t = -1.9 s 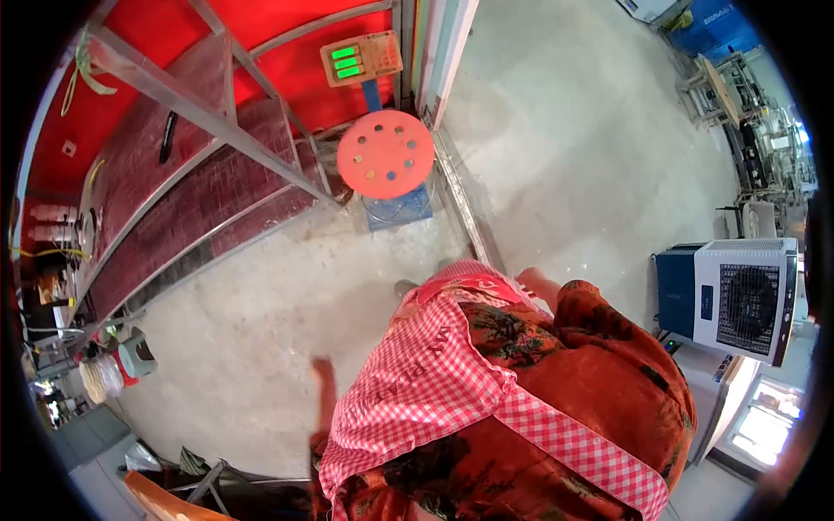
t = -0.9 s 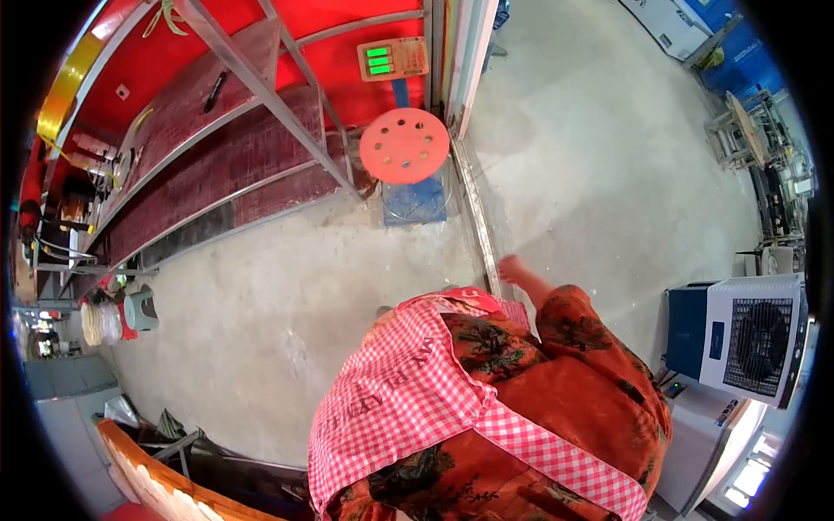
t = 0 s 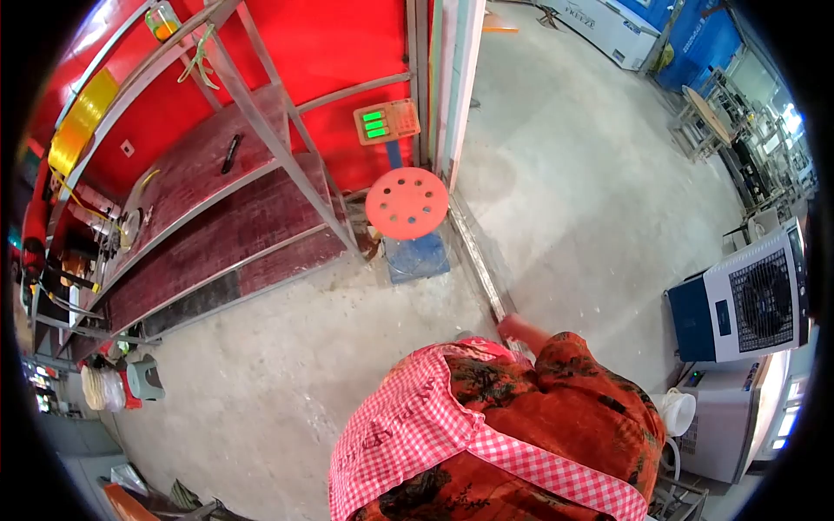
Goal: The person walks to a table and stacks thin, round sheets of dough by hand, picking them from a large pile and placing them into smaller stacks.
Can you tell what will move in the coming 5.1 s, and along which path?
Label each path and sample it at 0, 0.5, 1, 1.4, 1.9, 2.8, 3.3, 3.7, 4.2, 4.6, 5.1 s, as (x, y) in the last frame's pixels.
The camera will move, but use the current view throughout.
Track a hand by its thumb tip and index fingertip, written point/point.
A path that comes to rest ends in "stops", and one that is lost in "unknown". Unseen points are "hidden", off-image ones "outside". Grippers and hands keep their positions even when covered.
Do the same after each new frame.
left hand: (364, 425)/(368, 429) (373, 427)/(377, 431) (401, 471)/(406, 473) (363, 480)/(370, 482) (329, 502)/(337, 502) outside outside (182, 510)/(183, 511) (152, 501)/(152, 501) (127, 492)/(128, 492) (114, 501)/(115, 501)
right hand: (496, 335)/(501, 335) (488, 320)/(487, 322) (478, 316)/(479, 314) (343, 340)/(348, 344) (260, 404)/(262, 405) (198, 452)/(198, 450) (167, 455)/(168, 455) (145, 460)/(145, 461) (135, 421)/(136, 422) (114, 439)/(115, 439) (108, 494)/(109, 494)

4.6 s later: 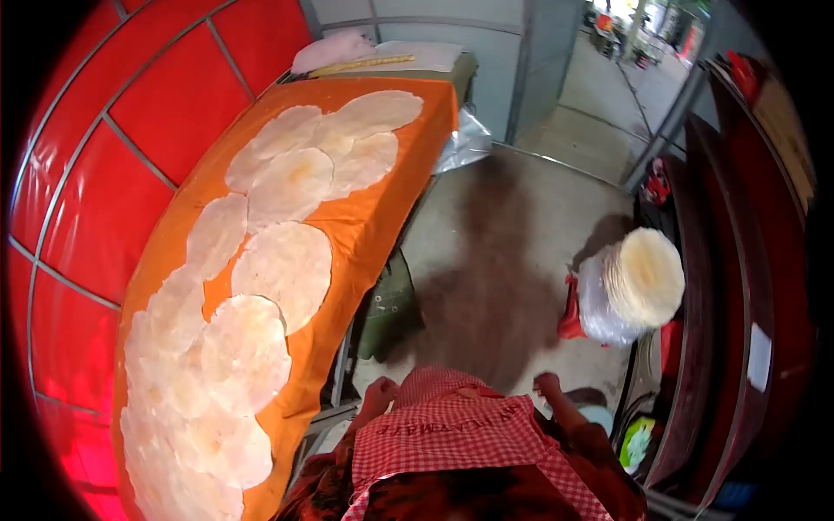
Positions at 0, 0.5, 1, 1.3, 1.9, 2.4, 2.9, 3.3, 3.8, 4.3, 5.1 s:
thin round dough sheet: (380, 111) (380, 111) (375, 103) (371, 110) (263, 69) (281, 127) (283, 129) (280, 124) (251, 134) (279, 172) (304, 177)
thin round dough sheet with a brown spot: (291, 186) (291, 186) (291, 186) (291, 186) (291, 186) (291, 186) (291, 186) (291, 186) (291, 186) (272, 216) hidden
left hand: (395, 386)/(394, 387) (389, 218)/(389, 219) (372, 164)/(370, 164) (379, 139)/(378, 140) (295, 138)/(292, 143) (290, 135)/(288, 139) (287, 135)/(289, 133) (287, 128)/(287, 131) (308, 196)/(308, 208) (294, 184)/(296, 183) (336, 192)/(335, 189)
right hand: (534, 378)/(534, 385) (424, 168)/(423, 164) (392, 122)/(381, 116) (390, 115)/(379, 117) (282, 60)/(277, 64) (297, 125)/(291, 127) (301, 133)/(295, 134) (297, 128)/(292, 128) (279, 133)/(279, 137) (282, 143)/(279, 152) (340, 170)/(336, 173)

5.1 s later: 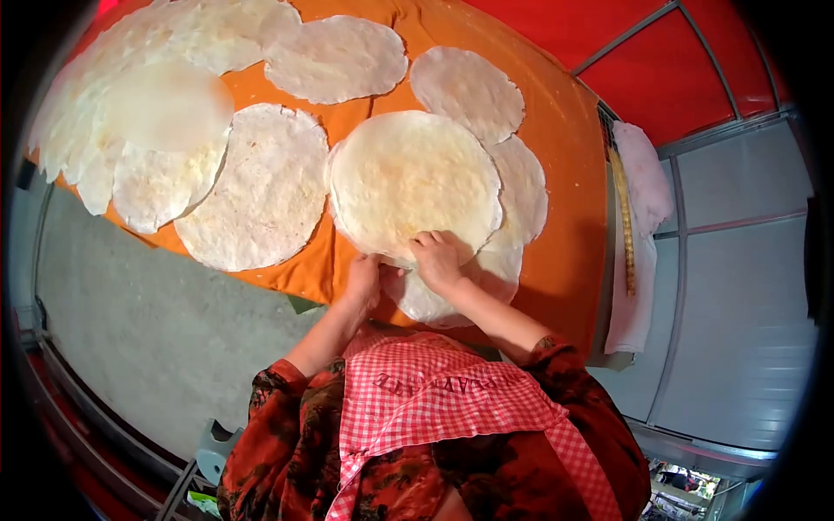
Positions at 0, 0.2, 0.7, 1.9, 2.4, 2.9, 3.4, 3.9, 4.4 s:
thin round dough sheet: (417, 182) (414, 181) (429, 161) (483, 82) (484, 81) (519, 128) (501, 175) stops
left hand: (379, 251)/(389, 246) (380, 253)/(390, 247) (403, 221)/(410, 217) (439, 105)/(443, 110) (443, 98)/(452, 96) (435, 208)/(432, 204) (445, 207)/(449, 205) (440, 208)/(449, 208) (451, 199)/(461, 207)
right hand: (417, 254)/(413, 246) (407, 263)/(406, 247) (434, 218)/(424, 206) (460, 112)/(456, 107) (467, 120)/(465, 104) (532, 179)/(526, 166) (484, 231)/(481, 221) (487, 234)/(482, 217) (478, 233)/(482, 209)

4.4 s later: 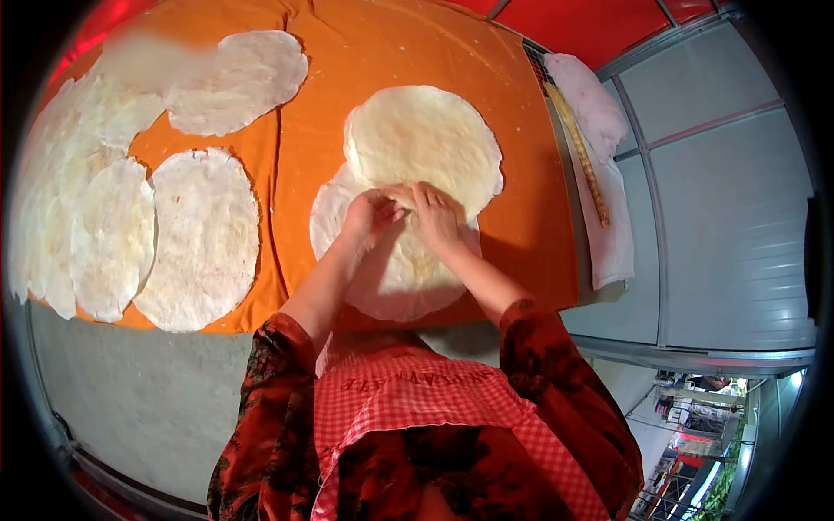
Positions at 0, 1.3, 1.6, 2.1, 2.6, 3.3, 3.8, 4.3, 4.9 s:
thin round dough sheet: (425, 150) (417, 236) (408, 238) (351, 200) (344, 209) (220, 233) (204, 240) (216, 239) (216, 223)
thin round dough sheet: (199, 240) (199, 240) (199, 240) (194, 238) (222, 243) (190, 266) hidden hidden hidden
left hand: (380, 188)/(393, 192) (359, 299)/(368, 295) (369, 293)/(378, 286) (163, 321)/(162, 319) (208, 332)/(228, 322) (191, 315)/(201, 315) (192, 318)/(201, 315) (195, 319)/(202, 312) (196, 300)/(208, 293)
right hand: (420, 213)/(417, 187) (408, 317)/(405, 293) (409, 299)/(399, 277) (386, 229)/(389, 219) (369, 235)/(372, 218) (240, 294)/(227, 285) (217, 310)/(210, 297) (216, 327)/(207, 301) (216, 304)/(216, 281)

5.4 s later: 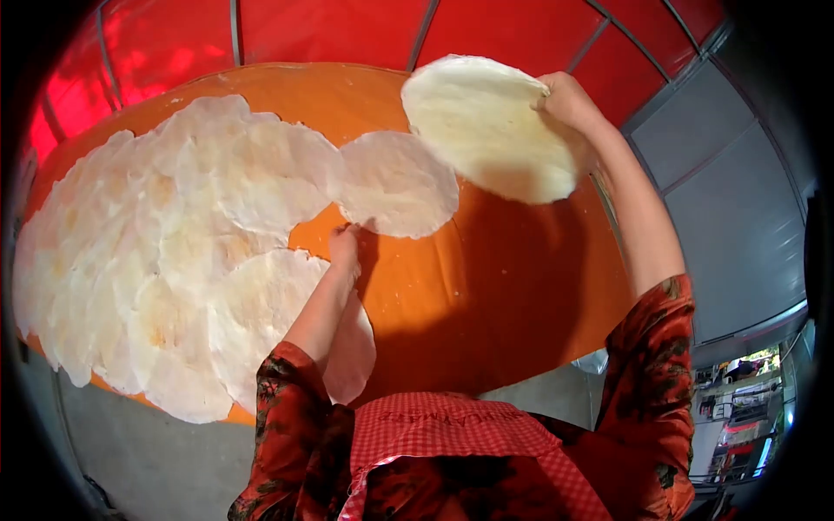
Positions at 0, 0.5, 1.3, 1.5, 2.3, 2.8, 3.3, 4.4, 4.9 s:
thin round dough sheet: (493, 128) (394, 165) (393, 171) (392, 170) (408, 286) (311, 255) (266, 345) (264, 346) (240, 338)
thin round dough sheet: (395, 184) (362, 220) hidden hidden hidden hidden hidden hidden hidden
thin round dough sheet: (287, 332) (287, 332) (287, 332) (287, 332) (287, 332) (291, 336) (278, 376) hidden hidden
left hand: (357, 224)/(357, 224) (353, 217)/(354, 214) (357, 214)/(360, 209) (360, 209)/(364, 204) (262, 435)/(246, 431) (250, 403)/(251, 407) (248, 409)/(250, 411) (252, 405)/(262, 397) (243, 328)/(274, 321)
right hand: (532, 105)/(525, 99) (396, 205)/(389, 199) (386, 227)/(381, 203) (381, 215)/(379, 195) (422, 336)/(409, 334) (366, 285)/(356, 279) (278, 401)/(280, 394) (271, 406)/(266, 394) (265, 387)/(265, 380)

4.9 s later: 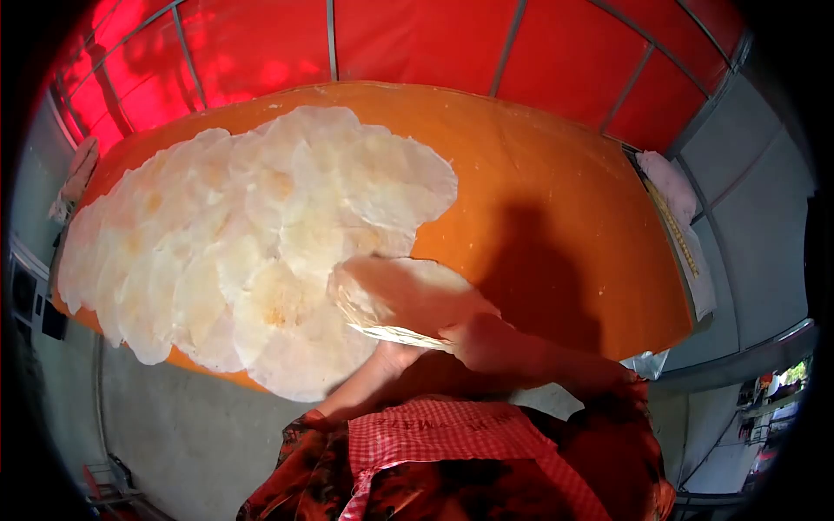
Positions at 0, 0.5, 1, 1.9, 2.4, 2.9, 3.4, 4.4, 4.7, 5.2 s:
thin round dough sheet: (410, 302) (385, 133) (392, 164) (374, 147) (337, 214) (334, 218) (331, 219) (292, 332) stops
thin round dough sheet: (397, 180) (378, 184) (358, 188) hidden hidden hidden hidden hidden hidden hidden
thin round dough sheet: (341, 234) (341, 234) (341, 234) (341, 234) (315, 265) (308, 260) hidden hidden hidden hidden
thin round dough sheet: (310, 354) (310, 354) (310, 354) (310, 354) (310, 354) (310, 354) (310, 354) (299, 376) (305, 387) (304, 398)
left hand: (400, 298)/(429, 294) (359, 195)/(347, 194) (363, 213)/(361, 212) (332, 228)/(319, 218) (306, 287)/(298, 283) (311, 276)/(306, 274) (304, 272)/(303, 266) (266, 391)/(264, 391) (270, 393)/(271, 387) (269, 393)/(271, 392)
right hand: (453, 333)/(446, 331) (392, 177)/(390, 173) (391, 197)/(389, 196) (371, 160)/(369, 161) (342, 260)/(342, 260) (334, 267)/(335, 265) (334, 263)/(328, 253) (300, 377)/(301, 376) (298, 389)/(300, 386) (292, 392)/(292, 384)

